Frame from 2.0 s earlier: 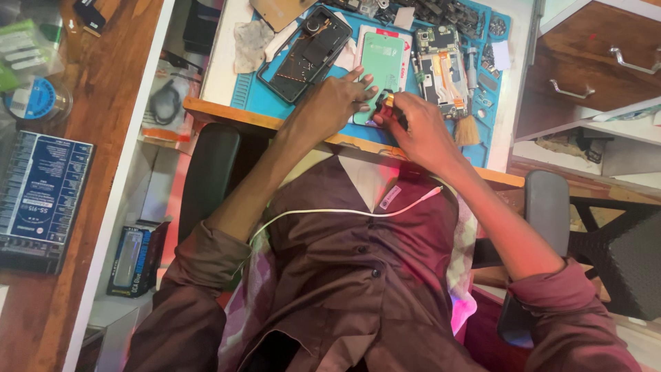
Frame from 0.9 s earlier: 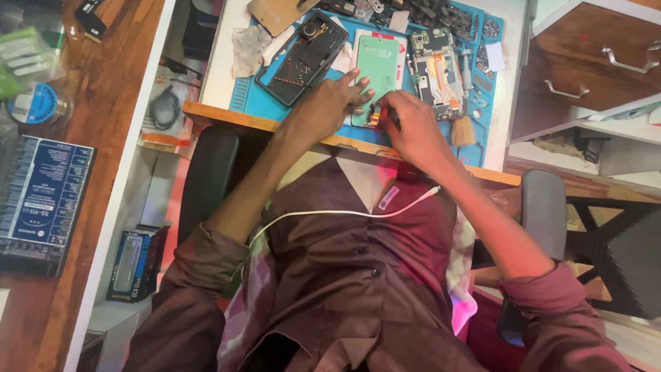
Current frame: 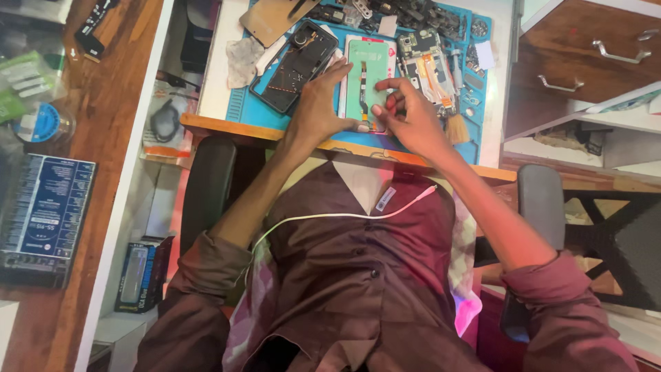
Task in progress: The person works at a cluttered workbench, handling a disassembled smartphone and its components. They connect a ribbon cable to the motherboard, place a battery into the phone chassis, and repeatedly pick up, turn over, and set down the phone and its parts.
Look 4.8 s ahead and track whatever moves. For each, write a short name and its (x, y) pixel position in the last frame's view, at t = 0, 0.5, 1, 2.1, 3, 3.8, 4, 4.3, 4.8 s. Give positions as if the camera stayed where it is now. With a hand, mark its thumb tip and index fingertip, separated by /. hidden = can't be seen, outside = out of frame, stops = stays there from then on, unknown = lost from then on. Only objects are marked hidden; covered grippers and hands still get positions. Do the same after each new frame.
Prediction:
phone chassis with motherboard: (427, 73) (427, 73) (427, 73) (427, 73) (427, 71) (395, 46) (369, 71) (335, 54) (314, 67)
left hand: (362, 129)/(349, 63) (354, 119)/(354, 69) (351, 114)/(352, 70) (351, 116)/(353, 73) (353, 108)/(355, 73) (342, 70)/(352, 47) (337, 72)/(353, 59) (316, 60)/(320, 41) (271, 48)/(307, 34)
right hand: (372, 114)/(379, 89) (368, 119)/(377, 84) (365, 124)/(382, 74) (366, 125)/(383, 83) (412, 105)/(455, 52) (450, 53)/(397, 54) (424, 67)/(369, 78) (389, 97)/(384, 94) (487, 76)/(490, 74)

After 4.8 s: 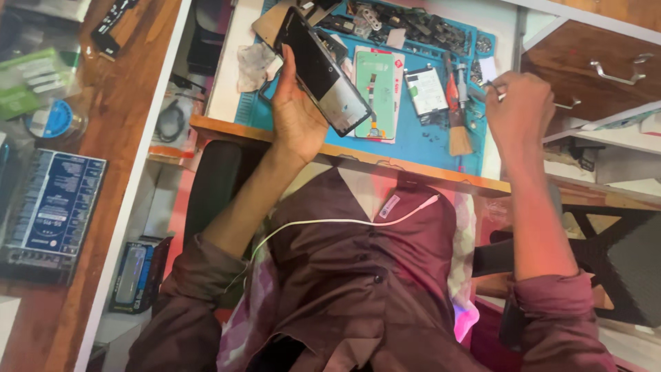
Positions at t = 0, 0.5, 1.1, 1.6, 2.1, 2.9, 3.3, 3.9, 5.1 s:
green-backed replacement phone screen: (376, 95) (376, 95) (366, 89) (377, 89) (422, 49) (385, 82) (368, 93) (361, 94) (345, 102)
phone chassis with motherboard: (323, 73) (291, 90) (319, 68) (319, 78) (329, 70) (324, 69) (322, 68) (333, 74) (350, 91)
left hand: (283, 54)/(319, 42) (248, 54)/(320, 31) (310, 64)/(312, 31) (273, 49)/(292, 12) (292, 67)/(319, 20) (293, 79)/(312, 11) (299, 78)/(306, 18) (323, 85)/(317, 22) (352, 107)/(334, 42)
right hand: (489, 88)/(492, 86) (462, 94)/(469, 90) (368, 112)/(404, 88) (401, 89)/(397, 87) (493, 61)/(447, 48) (410, 134)/(444, 57) (385, 147)/(426, 58) (379, 151)/(422, 61) (385, 155)/(431, 58)

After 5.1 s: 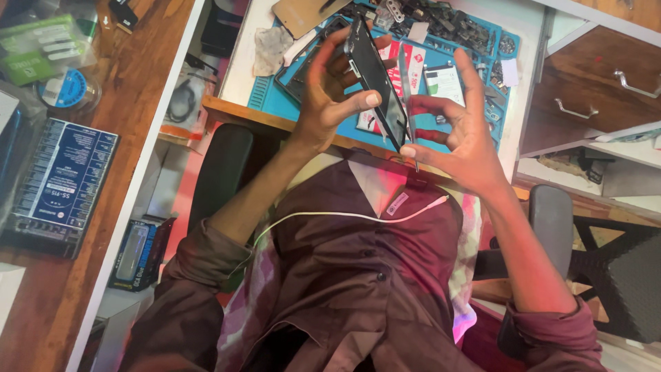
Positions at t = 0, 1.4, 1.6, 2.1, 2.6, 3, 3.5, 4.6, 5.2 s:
green-backed replacement phone screen: (406, 98) (420, 95) (411, 96) (401, 101) (399, 103) (393, 99) (380, 88) hidden hidden
phone chassis with motherboard: (376, 85) (394, 100) (393, 100) (389, 99) (390, 102) (386, 102) (374, 91) (384, 115) (399, 142)
left hand: (377, 101)/(363, 32) (398, 134)/(388, 53) (398, 136)/(387, 52) (400, 136)/(391, 52) (401, 138)/(393, 59) (395, 128)/(388, 42) (374, 88)/(366, 26) (355, 77)/(406, 76) (381, 93)/(414, 68)
right hand: (405, 153)/(463, 56) (407, 160)/(473, 59) (403, 160)/(464, 63) (398, 166)/(448, 63) (395, 160)/(410, 93) (390, 160)/(406, 99) (400, 143)/(409, 101) (413, 126)/(426, 108) (407, 131)/(418, 106)

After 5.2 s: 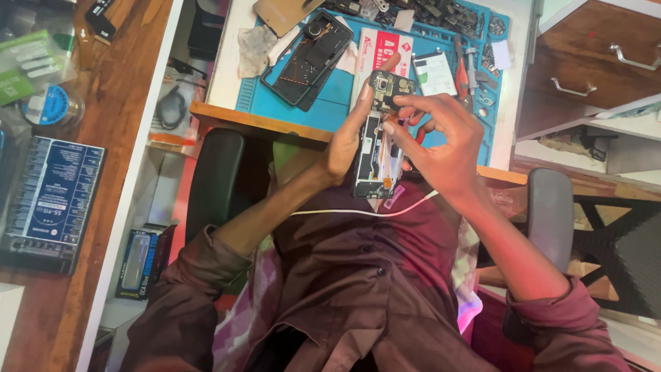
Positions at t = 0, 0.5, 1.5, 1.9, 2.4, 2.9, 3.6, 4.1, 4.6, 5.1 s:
phone chassis with motherboard: (383, 135) (381, 138) (376, 138) stops
left hand: (360, 87)/(393, 58) (367, 93)/(395, 59) (363, 92)/(393, 64) (361, 90)/(388, 64) (363, 95)/(393, 67) stops
right hand: (391, 124)/(399, 97) (393, 123)/(396, 109) (389, 125)/(391, 113) (390, 131)/(386, 121) (390, 129)/(391, 118) (393, 127)/(394, 117) (392, 129)/(385, 118) (392, 131)/(384, 118) (388, 132)/(384, 119) (390, 123)/(389, 109)

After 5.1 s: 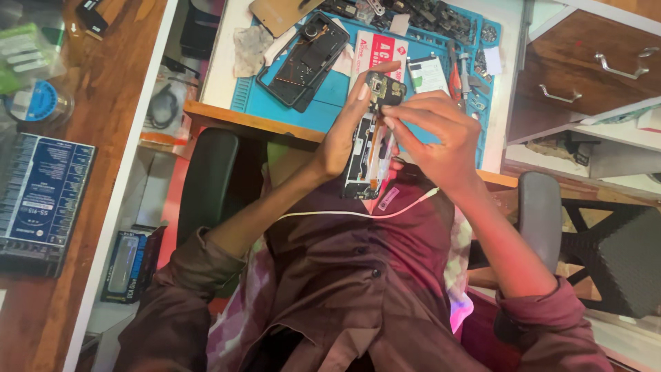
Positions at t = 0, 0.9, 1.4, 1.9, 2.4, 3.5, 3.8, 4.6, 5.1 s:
phone chassis with motherboard: (372, 135) (370, 136) (369, 137) (373, 138) (367, 135) (367, 123) (365, 124) (364, 113) (362, 108)
white phone battery: (428, 79) (428, 79) (428, 79) (428, 79) (428, 79) (429, 75) (431, 80) (368, 131) (365, 127)
left hand: (362, 90)/(393, 71) (357, 85)/(393, 69) (363, 88)/(393, 73) (361, 86)/(399, 69) (356, 85)/(388, 65) (341, 69)/(375, 44) (338, 70)/(369, 49) (326, 68)/(350, 35) (323, 70)/(352, 35)
right hand: (390, 123)/(389, 109) (389, 133)/(383, 114) (390, 135)/(383, 119) (398, 128)/(390, 112) (391, 138)/(380, 117) (410, 91)/(448, 69) (414, 93)/(455, 69) (378, 135)/(376, 111) (375, 129)/(390, 106)

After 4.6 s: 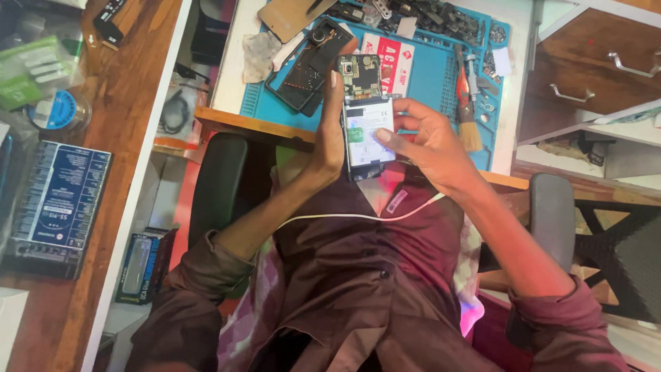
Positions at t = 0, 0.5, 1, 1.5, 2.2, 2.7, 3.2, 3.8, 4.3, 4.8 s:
phone chassis with motherboard: (366, 116) (364, 111) (364, 113) (362, 110) (371, 115) (380, 120) (383, 122) (381, 120) (388, 125) (388, 127)
left hand: (328, 73)/(351, 42) (325, 76)/(352, 42) (379, 113)/(363, 53) (384, 108)/(363, 48) (388, 120)/(391, 62) (398, 127)/(404, 79) (401, 130)/(407, 80) (401, 128)/(402, 74) (405, 130)/(405, 78) (405, 132)/(402, 84)
right hand: (379, 138)/(377, 114) (377, 131)/(391, 109) (379, 137)/(388, 118) (380, 130)/(401, 101) (412, 109)/(428, 66) (406, 114)/(408, 83) (407, 110)/(403, 90) (405, 110)/(401, 88) (383, 126)/(401, 88) (379, 128)/(401, 87)

